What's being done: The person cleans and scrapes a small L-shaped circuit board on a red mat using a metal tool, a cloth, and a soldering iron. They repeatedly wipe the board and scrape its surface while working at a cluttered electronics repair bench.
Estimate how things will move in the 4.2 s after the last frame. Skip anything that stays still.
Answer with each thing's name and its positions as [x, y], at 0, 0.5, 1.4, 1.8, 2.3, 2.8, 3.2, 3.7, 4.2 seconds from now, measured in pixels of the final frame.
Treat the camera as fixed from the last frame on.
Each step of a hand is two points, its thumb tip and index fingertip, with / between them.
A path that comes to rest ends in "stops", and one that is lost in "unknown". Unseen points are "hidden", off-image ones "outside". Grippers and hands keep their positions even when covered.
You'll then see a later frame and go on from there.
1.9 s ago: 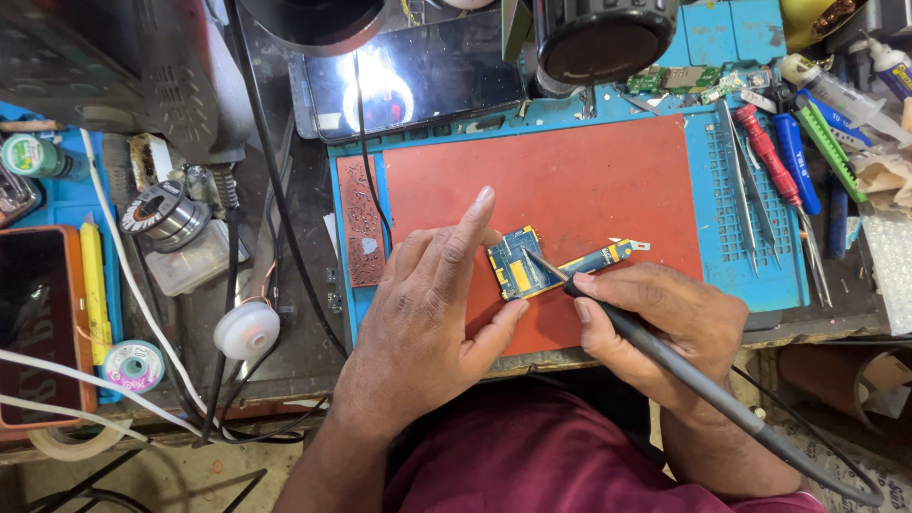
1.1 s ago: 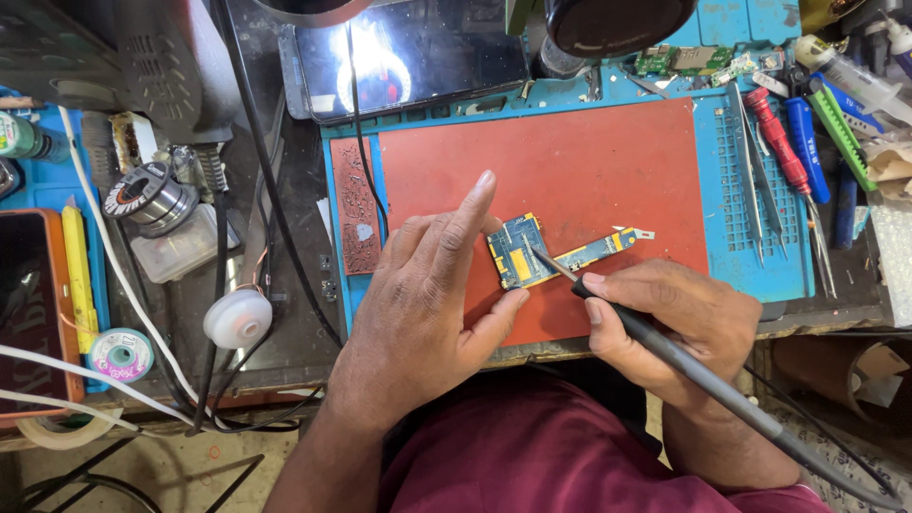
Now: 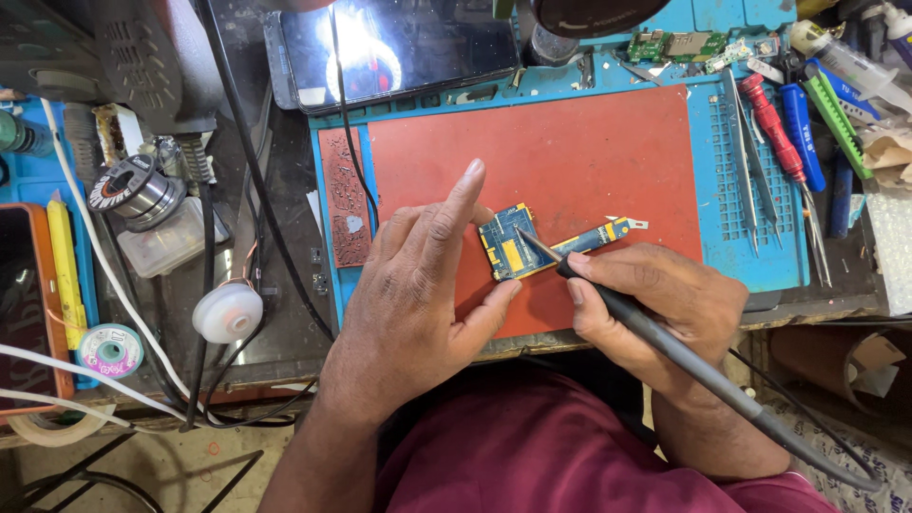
soldering iron with black and grey handle: [661, 339] [663, 345] [672, 357] [697, 339] [663, 343] [660, 341] [667, 347] [673, 355] [676, 359]
right hand: [575, 287]/[585, 257] [577, 286]/[585, 263] [584, 296]/[591, 270] [604, 304]/[623, 263] [585, 284]/[590, 258] [580, 286]/[589, 261] [581, 286]/[591, 266] [589, 296]/[596, 271] [592, 296]/[597, 274]

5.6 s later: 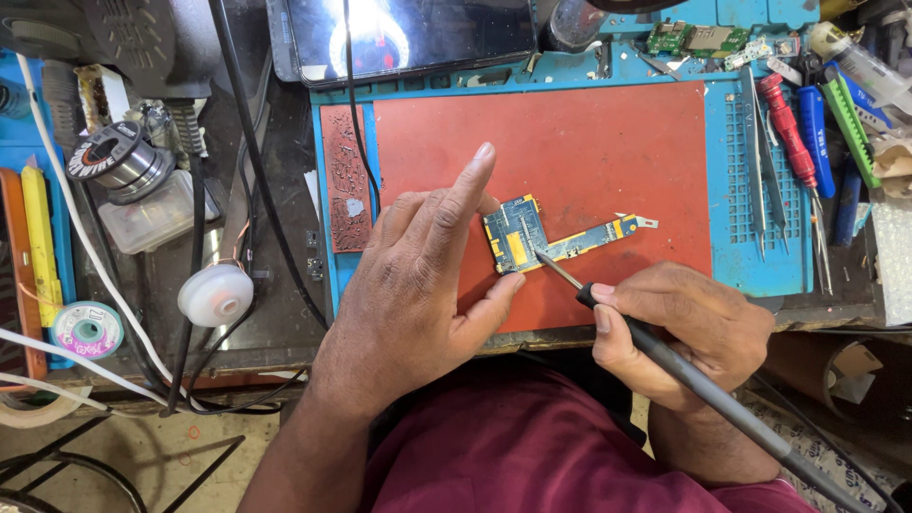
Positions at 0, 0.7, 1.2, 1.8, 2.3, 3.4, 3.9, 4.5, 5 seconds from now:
soldering iron with black and grey handle: [684, 372] [688, 379] [705, 382] [704, 372] [691, 376] [730, 347] [677, 340] [671, 341] [666, 338]
right hand: [598, 301]/[608, 282] [598, 309]/[608, 290] [616, 315]/[629, 292] [612, 309]/[620, 288] [597, 307]/[606, 286] [622, 303]/[653, 264] [583, 273]/[597, 253] [578, 275]/[592, 255] [576, 276]/[590, 257]

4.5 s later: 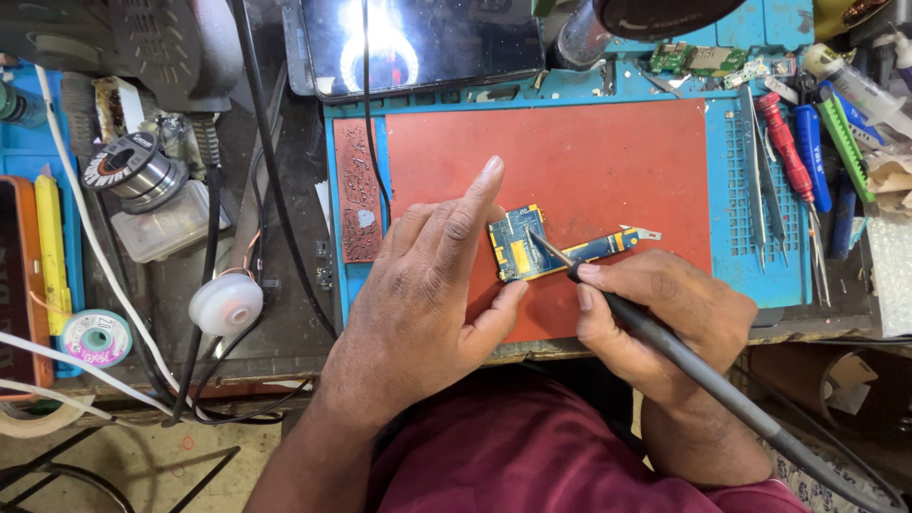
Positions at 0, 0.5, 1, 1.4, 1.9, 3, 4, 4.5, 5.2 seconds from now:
soldering iron with black and grey handle: [675, 351] [670, 348] [676, 358] [678, 364] [675, 360] [671, 352] [672, 354] [680, 364] [688, 383]
right hand: [583, 285]/[597, 265] [581, 286]/[595, 267] [581, 289]/[594, 272] [585, 294]/[599, 277] [584, 292]/[596, 275] [578, 288]/[592, 269] [579, 290]/[592, 272] [587, 296]/[599, 282] [598, 311]/[607, 294]

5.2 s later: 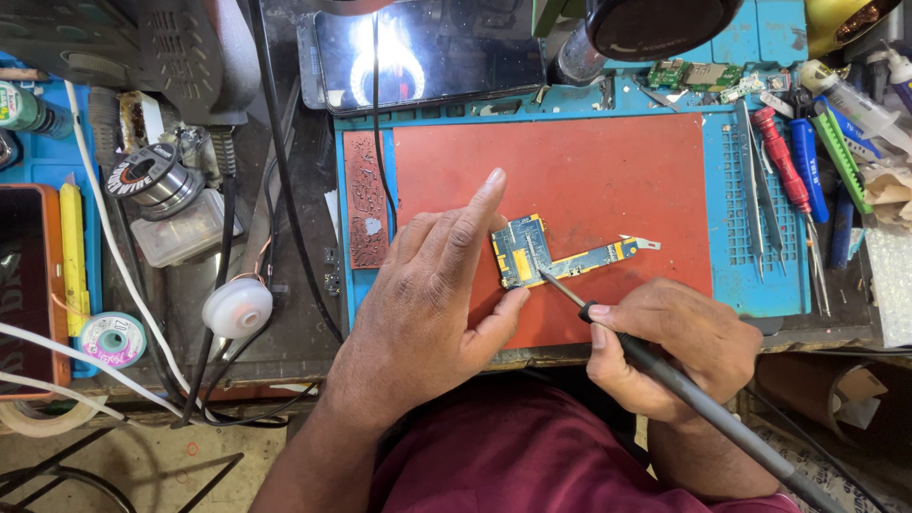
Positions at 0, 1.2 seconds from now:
soldering iron with black and grey handle: [687, 390] [659, 355]
left hand: [521, 298]/[492, 170] [526, 306]/[464, 159]
right hand: [599, 318]/[608, 302] [566, 292]/[577, 271]

